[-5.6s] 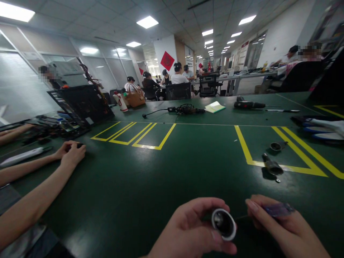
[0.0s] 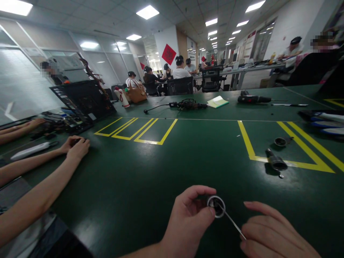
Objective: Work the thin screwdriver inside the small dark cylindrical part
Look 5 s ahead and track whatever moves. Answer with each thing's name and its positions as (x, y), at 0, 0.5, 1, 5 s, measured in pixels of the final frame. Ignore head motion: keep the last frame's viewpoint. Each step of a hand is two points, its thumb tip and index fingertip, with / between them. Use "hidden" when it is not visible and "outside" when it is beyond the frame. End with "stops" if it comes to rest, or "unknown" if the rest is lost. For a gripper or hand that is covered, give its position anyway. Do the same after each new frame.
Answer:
dark metal cylinder with long shaft: (215, 206) (214, 211) (208, 201) (203, 168)
left hand: (220, 211)/(215, 193) (220, 209)/(218, 200) (213, 201)/(212, 193) (216, 173)/(207, 165)

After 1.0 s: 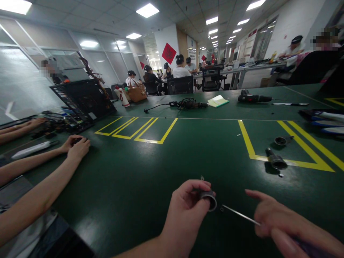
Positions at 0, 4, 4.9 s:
thin purple-handled screwdriver: (271, 229) hidden (230, 180)
dark metal cylinder with long shaft: (208, 199) (203, 167) (203, 167)
left hand: (213, 200)/(212, 192) (216, 172)/(207, 165) (212, 164)/(207, 169)

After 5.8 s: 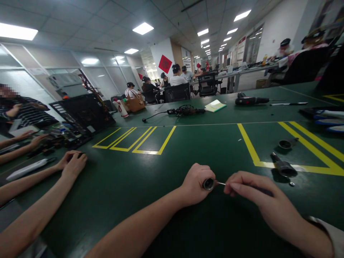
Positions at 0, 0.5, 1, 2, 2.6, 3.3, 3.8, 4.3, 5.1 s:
thin purple-handled screwdriver: (239, 188) (240, 199) (242, 186) (243, 193) (237, 186) (234, 185) (235, 186) (239, 188) (231, 189)
dark metal cylinder with long shaft: (208, 184) (209, 183) (206, 181) (209, 185) (206, 180) (203, 177) (203, 178) (203, 179) (218, 187)
left hand: (217, 184)/(211, 186) (216, 183)/(212, 185) (217, 184)/(211, 184) (218, 187)/(213, 188) (217, 183)/(210, 183) (215, 178)/(207, 180) (213, 179)/(207, 182) (215, 181)/(208, 184) (220, 194)/(223, 164)
right hand: (230, 184)/(228, 196) (227, 196)/(229, 207) (232, 181)/(230, 191) (229, 189)/(230, 201) (230, 180)/(227, 189) (231, 182)/(226, 188) (229, 181)/(222, 185) (235, 180)/(230, 186) (222, 191)/(212, 183)

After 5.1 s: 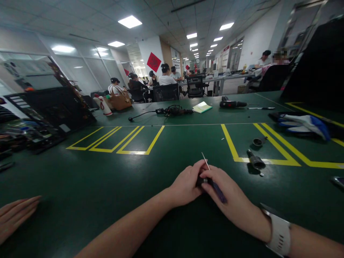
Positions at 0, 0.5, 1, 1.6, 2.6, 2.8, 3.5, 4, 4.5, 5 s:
thin purple-handled screwdriver: (214, 183) (242, 153) (270, 148) (262, 153) (212, 180) (213, 179) (239, 165) (232, 167) (230, 172) (219, 192)
dark metal cylinder with long shaft: (202, 180) (227, 159) (253, 152) (249, 152) stops
dark metal cylinder with tapered neck: (256, 161) (256, 161) (256, 161) (255, 161) (197, 186) (200, 185) (193, 167) (193, 167) (192, 167) (191, 171)
left hand: (205, 189)/(207, 161) (209, 186)/(206, 157) (209, 188)/(211, 168) (209, 187)/(212, 174) (211, 202)/(204, 180) (208, 197)/(210, 178) (198, 171)/(196, 160) (196, 170)/(196, 159) (196, 172)/(195, 159) (199, 173)/(196, 164)
right hand: (206, 186)/(198, 179) (227, 159)/(228, 155) (255, 149)/(260, 148) (250, 155)/(251, 153) (207, 189)/(201, 182) (205, 188)/(201, 179) (221, 161)/(226, 180) (214, 164)/(224, 184) (219, 166)/(216, 177) (207, 189)/(199, 191)

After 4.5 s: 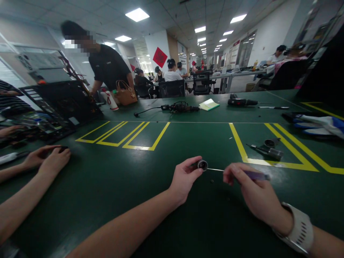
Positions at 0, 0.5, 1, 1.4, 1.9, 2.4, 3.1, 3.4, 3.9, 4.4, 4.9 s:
thin purple-handled screwdriver: (242, 173) (229, 193) (223, 200) (238, 171) (240, 178) (230, 191) (228, 193) (227, 192) (226, 191) (227, 191) (228, 186)
dark metal cylinder with tapered neck: (202, 166) (201, 170) (200, 172) (199, 169) (200, 168) (201, 169) (202, 173) (202, 173) (202, 174) (201, 172) (203, 169)
left hand: (203, 171)/(202, 157) (206, 172)/(203, 163) (204, 171)/(202, 164) (199, 171)/(199, 161) (200, 171)/(200, 161) (201, 171)/(201, 160) (203, 171)/(206, 164) (202, 172)/(206, 164) (202, 171)/(206, 164) (202, 171)/(204, 161) (203, 174)/(204, 160)
right hand: (229, 166)/(226, 177) (216, 189)/(207, 190) (215, 196)/(206, 196) (227, 162)/(229, 175) (219, 172)/(224, 188) (219, 189)/(214, 193) (217, 190)/(210, 191) (216, 190)/(209, 190) (215, 189)/(207, 188) (216, 189)/(208, 187) (215, 183)/(209, 184)

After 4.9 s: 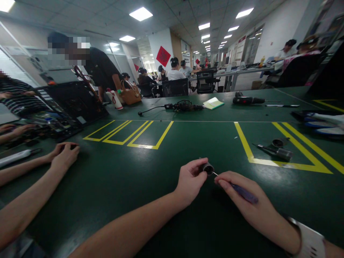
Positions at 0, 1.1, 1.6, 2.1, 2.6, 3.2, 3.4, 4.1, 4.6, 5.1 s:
thin purple-handled screwdriver: (234, 186) (237, 179) (232, 185) (234, 182) (236, 177) (229, 192) (228, 195) (236, 184) (235, 185) (238, 189)
right hand: (220, 183)/(214, 183) (224, 174)/(218, 175) (220, 182)/(214, 183) (220, 178)/(214, 178) (224, 171)/(217, 173) (220, 190)/(209, 185) (220, 194)/(207, 186) (221, 179)/(216, 186) (221, 181)/(219, 190) (223, 183)/(221, 194)

